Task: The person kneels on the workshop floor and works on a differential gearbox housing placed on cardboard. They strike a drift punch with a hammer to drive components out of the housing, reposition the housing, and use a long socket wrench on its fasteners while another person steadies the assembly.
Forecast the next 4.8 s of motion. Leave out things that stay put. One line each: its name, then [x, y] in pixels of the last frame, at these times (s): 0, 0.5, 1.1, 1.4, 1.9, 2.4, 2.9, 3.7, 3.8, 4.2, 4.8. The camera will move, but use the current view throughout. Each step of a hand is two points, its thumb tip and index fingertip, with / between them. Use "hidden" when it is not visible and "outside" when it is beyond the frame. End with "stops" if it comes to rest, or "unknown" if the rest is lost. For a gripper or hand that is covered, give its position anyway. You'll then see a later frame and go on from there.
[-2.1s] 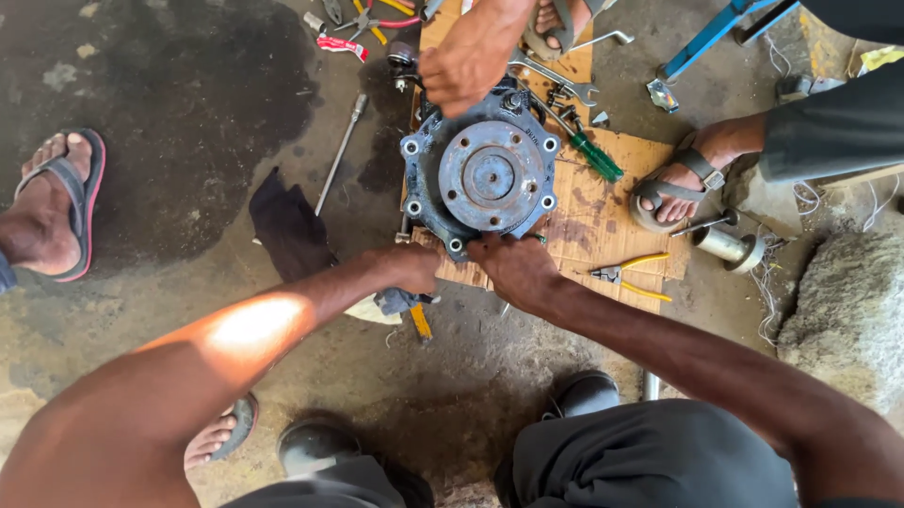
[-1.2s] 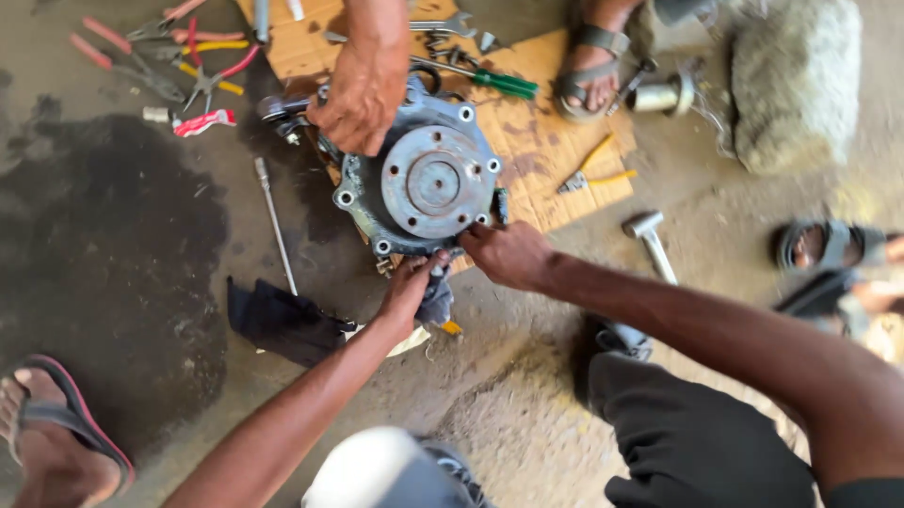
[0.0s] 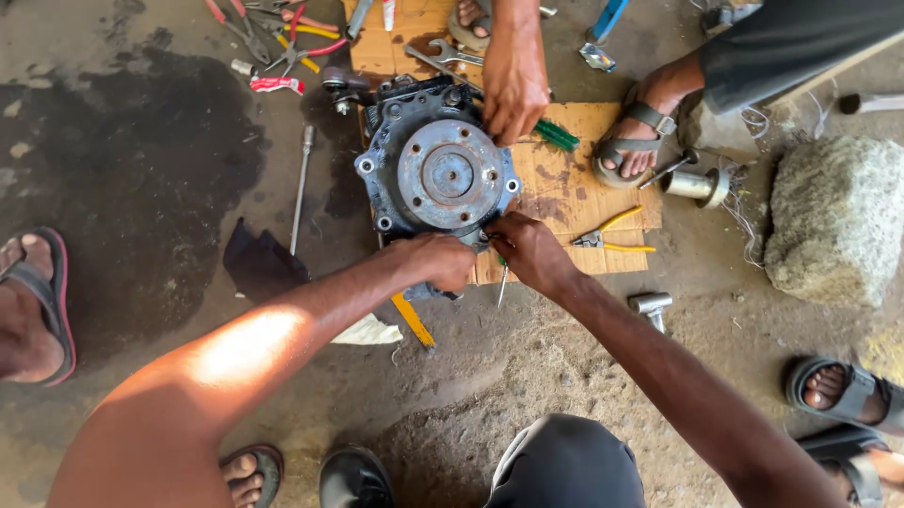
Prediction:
long T-handle socket wrench: [299, 198] [299, 198] [299, 198] [299, 198] [299, 198] [299, 198] [299, 198] [297, 197] [297, 198] [288, 191] [59, 231]
small grey rag: [428, 291] [426, 298] [433, 299] [436, 302] [437, 300] [438, 302] [442, 320] [541, 253] [539, 252] [527, 224] [527, 224]
left hand: [451, 283]/[452, 284] [449, 289]/[448, 287] [462, 289]/[452, 290] [466, 287]/[462, 288] [466, 285]/[460, 285] [467, 289]/[459, 292] [473, 302]/[471, 304] [294, 246]/[283, 233] [293, 248]/[285, 238] [293, 238]/[292, 247] [165, 162]/[206, 170]
right hand: [494, 241]/[490, 230] [488, 231]/[499, 225] [491, 233]/[502, 227] [484, 233]/[503, 226] [486, 236]/[504, 227] [492, 240]/[503, 226] [481, 238]/[501, 222] [538, 223]/[547, 251] [539, 224]/[544, 243] [516, 206]/[542, 173] [355, 248]/[348, 172]

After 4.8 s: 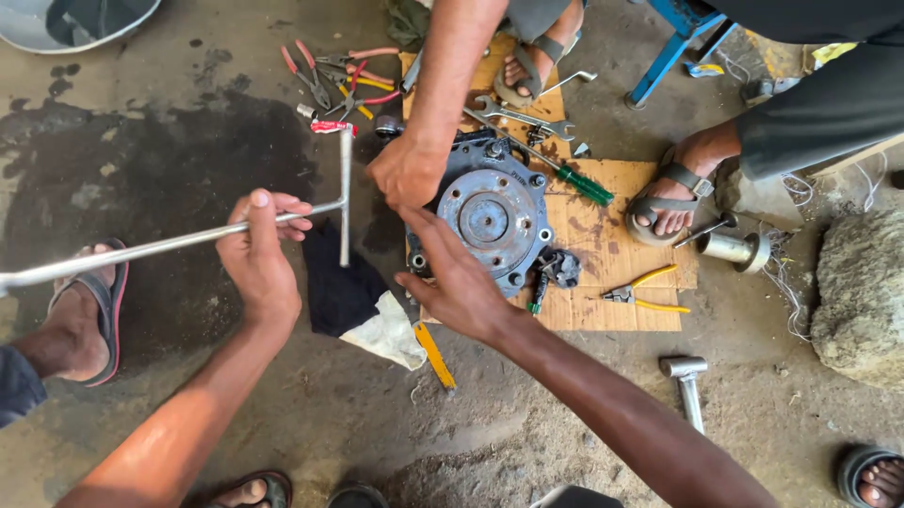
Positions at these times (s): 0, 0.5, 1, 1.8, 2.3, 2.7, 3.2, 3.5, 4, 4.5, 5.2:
long T-handle socket wrench: [184, 240] [298, 197] [839, 180] [593, 243] [636, 256] [667, 263] [766, 288] [730, 278] [740, 264] [665, 220] [673, 151]
small grey rag: [561, 267] [561, 267] [561, 267] [694, 225] [768, 291] [678, 254] [755, 268] [691, 263] [694, 264] [597, 327] [638, 245]
left hand: [260, 196]/[288, 205] [370, 150]/[421, 136] [782, 237]/[778, 175] [578, 252]/[574, 264] [618, 260]/[606, 279] [657, 239]/[665, 241] [666, 179]/[719, 187] [648, 112]/[724, 105] [773, 203]/[767, 139] [707, 81]/[752, 114] [714, 119]/[724, 142]
right hand: [401, 279]/[402, 213] [566, 187]/[544, 174] [900, 93]/outside [724, 233]/[717, 223] [770, 235]/[742, 241] [691, 238]/[676, 221] [874, 180]/[823, 206] [692, 234]/[667, 235] [759, 199]/[745, 199] [615, 296]/[619, 302] [670, 218]/[665, 214]

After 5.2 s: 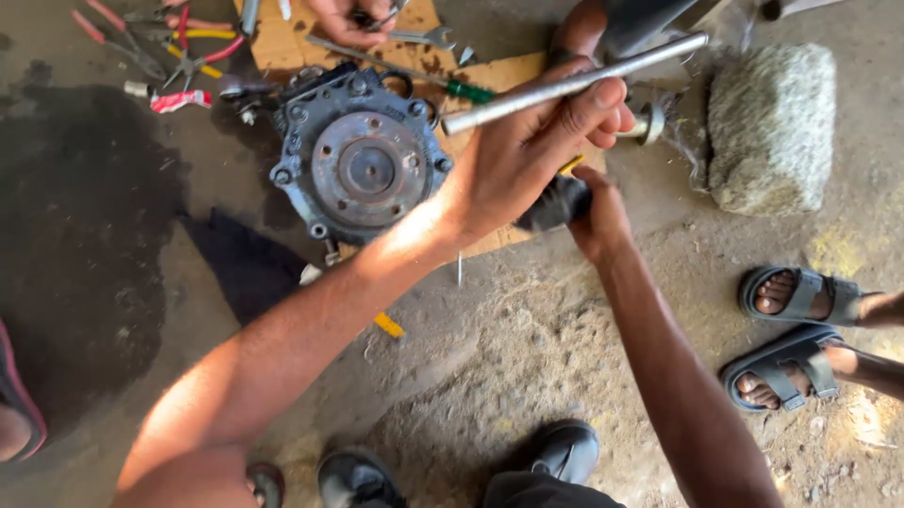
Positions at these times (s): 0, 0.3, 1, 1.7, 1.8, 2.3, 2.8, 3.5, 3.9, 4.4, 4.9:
long T-handle socket wrench: [565, 134] [530, 146] [518, 187] [457, 363] [504, 406] [473, 375] [504, 366] [471, 358] [475, 358] [471, 336] [460, 333]
small grey rag: [555, 203] [534, 202] [533, 266] [529, 444] stops
left hand: [600, 102]/[616, 117] [550, 110]/[567, 127] [528, 185]/[545, 198] [517, 339]/[522, 307] [527, 355]/[518, 316] [488, 324]/[474, 296] [516, 332]/[493, 315] [481, 328]/[473, 312] [500, 343]/[475, 317] [490, 328]/[466, 306] [484, 320]/[463, 302]
right hand: [580, 169]/[574, 165] [542, 171]/[527, 163] [544, 137]/[531, 132] [519, 394]/[482, 342] [537, 433]/[508, 384] [543, 451]/[521, 411] [538, 371]/[534, 337] [518, 301]/[520, 280] [491, 352]/[496, 329] [483, 377]/[496, 351] [480, 376]/[483, 349]

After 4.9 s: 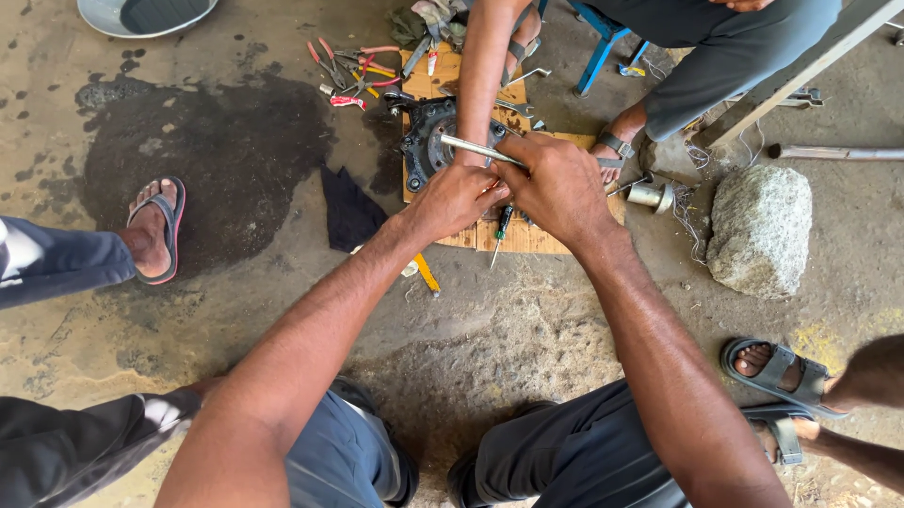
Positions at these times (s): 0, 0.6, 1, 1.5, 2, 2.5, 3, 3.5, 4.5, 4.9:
long T-handle socket wrench: [492, 176] [490, 182] [488, 176] [470, 185] [467, 197] [468, 200] [469, 197] [481, 204] [471, 179] [475, 201]
left hand: [507, 190]/[495, 190] [504, 197]/[495, 190] [502, 193]/[493, 182] [479, 194]/[475, 186] [477, 201]/[472, 193] [473, 203]/[473, 194] [481, 201]/[475, 192] [499, 197]/[485, 177] [490, 183]/[494, 188] [491, 200]/[486, 198]
right hand: [499, 167]/[504, 159] [500, 178]/[495, 165] [495, 174]/[494, 156] [475, 184]/[471, 169] [477, 201]/[460, 184] [478, 204]/[463, 190] [473, 198]/[472, 187] [490, 174]/[477, 133] [513, 218]/[507, 192] [505, 240]/[490, 244]

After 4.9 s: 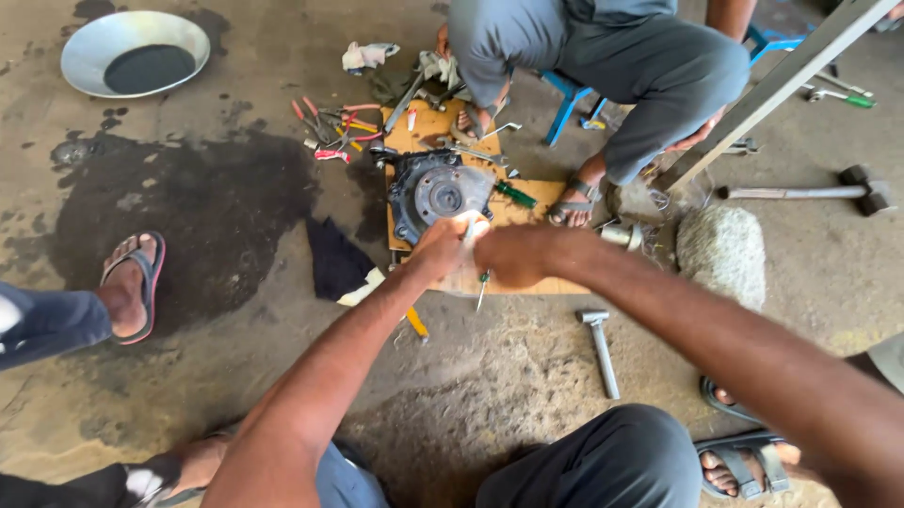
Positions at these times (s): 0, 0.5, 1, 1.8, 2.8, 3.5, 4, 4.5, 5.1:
long T-handle socket wrench: [473, 233] [491, 244] [476, 227] [488, 238] [455, 102] [459, 115] [460, 94] [453, 96] [452, 93]
left hand: [488, 231]/[483, 229] [493, 253]/[490, 248] [487, 225]/[487, 228] [490, 243]/[490, 237] [472, 111]/[465, 109] [464, 110]/[462, 103] [461, 102]/[458, 95] stops
right hand: [506, 269]/[490, 273] [509, 241]/[503, 220] [499, 254]/[508, 269] [511, 243]/[513, 240] [475, 97]/[479, 86] [471, 96]/[464, 91] [464, 86]/[447, 59] [472, 79]/[425, 60] [465, 97]/[425, 87]

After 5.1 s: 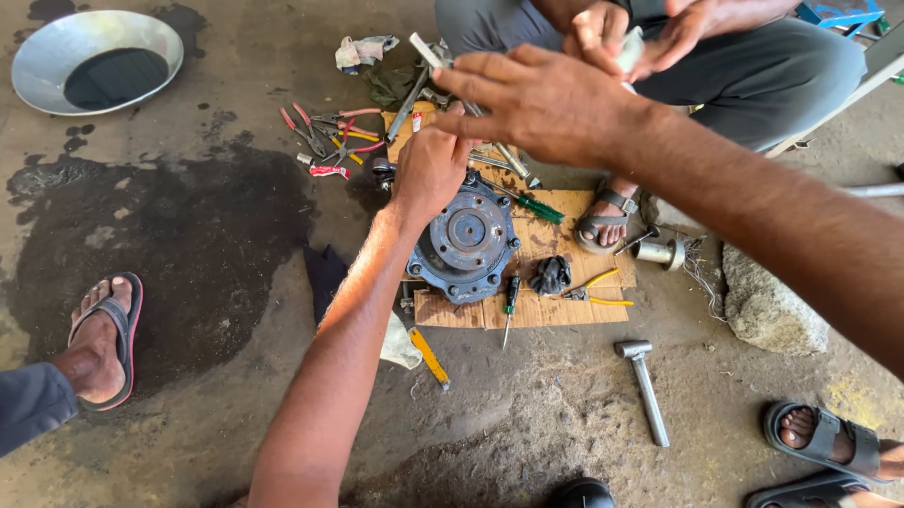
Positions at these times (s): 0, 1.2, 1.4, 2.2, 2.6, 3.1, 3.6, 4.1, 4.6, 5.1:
long T-handle socket wrench: [469, 119] [480, 131] [476, 132] [478, 139] [518, 142] [510, 154] [510, 156] [511, 137] stops
left hand: [471, 125]/[471, 117] [488, 144]/[485, 139] [482, 147]/[480, 152] [466, 154]/[461, 153] [458, 224]/[413, 201] [462, 223]/[412, 204] [486, 222]/[442, 211] [487, 222]/[445, 207] [483, 227]/[448, 195] [512, 189]/[473, 147]
right hand: [493, 130]/[436, 119] [524, 135]/[479, 132] [509, 138]/[469, 129] [477, 153]/[453, 150] [570, 131]/[559, 125] [527, 137]/[527, 135] [530, 148]/[513, 131] [541, 115]/[530, 80] [530, 120]/[557, 165] [533, 86]/[520, 136]

